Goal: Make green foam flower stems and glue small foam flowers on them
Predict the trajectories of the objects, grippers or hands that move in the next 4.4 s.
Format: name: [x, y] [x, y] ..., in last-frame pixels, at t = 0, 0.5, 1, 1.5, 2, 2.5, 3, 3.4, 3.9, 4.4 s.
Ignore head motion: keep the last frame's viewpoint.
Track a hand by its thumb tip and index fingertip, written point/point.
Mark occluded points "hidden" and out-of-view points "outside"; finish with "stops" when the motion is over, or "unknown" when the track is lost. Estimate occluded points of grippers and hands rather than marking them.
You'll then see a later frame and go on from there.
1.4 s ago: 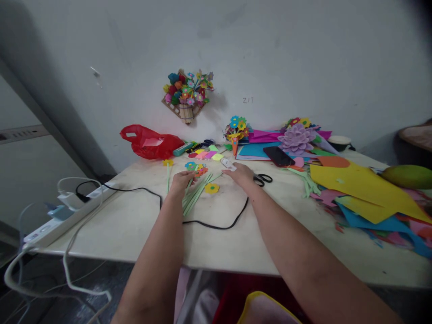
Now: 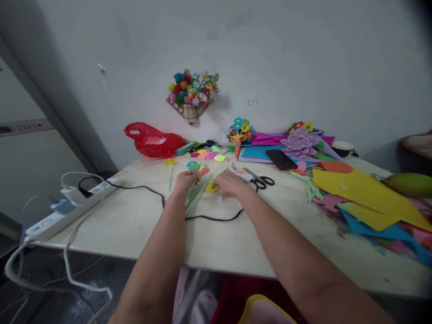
yellow foam flower: [212, 187] [213, 176] [218, 165] [216, 166] [213, 166] stops
left hand: [203, 172]/[201, 175] [203, 172]/[201, 174] [210, 174]/[208, 176] [212, 175]/[211, 178] [211, 175]/[210, 178] [211, 175]/[210, 177] [210, 174]/[210, 174] stops
right hand: [220, 188]/[216, 189] [218, 178]/[220, 181] [220, 170]/[221, 166] [221, 167]/[220, 166] [218, 168]/[216, 168] [217, 169]/[214, 167] [216, 170]/[213, 168] [217, 171]/[214, 165] [215, 171]/[210, 168] [215, 171]/[211, 172]

